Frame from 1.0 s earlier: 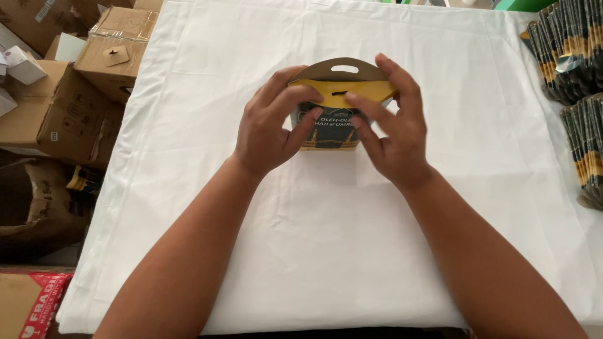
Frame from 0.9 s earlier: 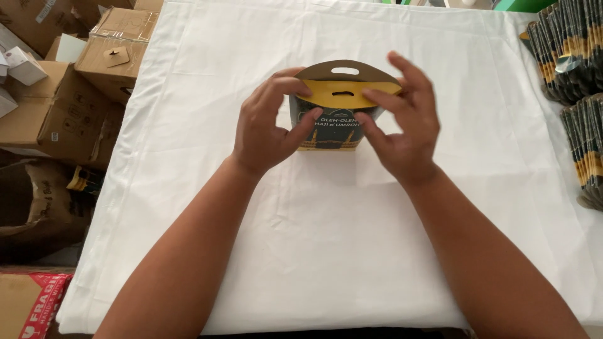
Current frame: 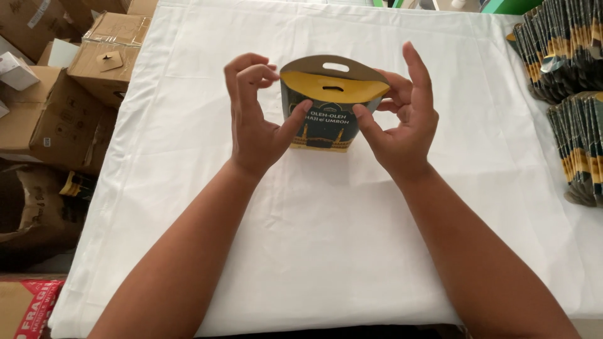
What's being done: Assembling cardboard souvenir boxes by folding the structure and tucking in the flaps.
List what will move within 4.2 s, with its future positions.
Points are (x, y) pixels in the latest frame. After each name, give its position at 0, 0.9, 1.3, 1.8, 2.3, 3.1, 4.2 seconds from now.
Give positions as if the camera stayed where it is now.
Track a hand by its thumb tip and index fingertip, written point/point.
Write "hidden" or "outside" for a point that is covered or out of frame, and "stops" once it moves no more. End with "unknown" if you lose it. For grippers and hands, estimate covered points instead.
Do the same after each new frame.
green and yellow cardboard souvenir box: (330, 106) (312, 119) (321, 104) (332, 117) (331, 122) (324, 136) (328, 114)
left hand: (307, 101)/(274, 76) (308, 105)/(306, 93) (296, 98)/(311, 85) (316, 109)/(321, 99) (312, 99)/(322, 106) (329, 126)/(313, 98) (311, 97)/(283, 51)
right hand: (358, 106)/(410, 49) (327, 131)/(335, 87) (362, 118)/(395, 58) (369, 108)/(361, 73) (358, 105)/(339, 106) (337, 100)/(344, 102) (369, 107)/(347, 115)

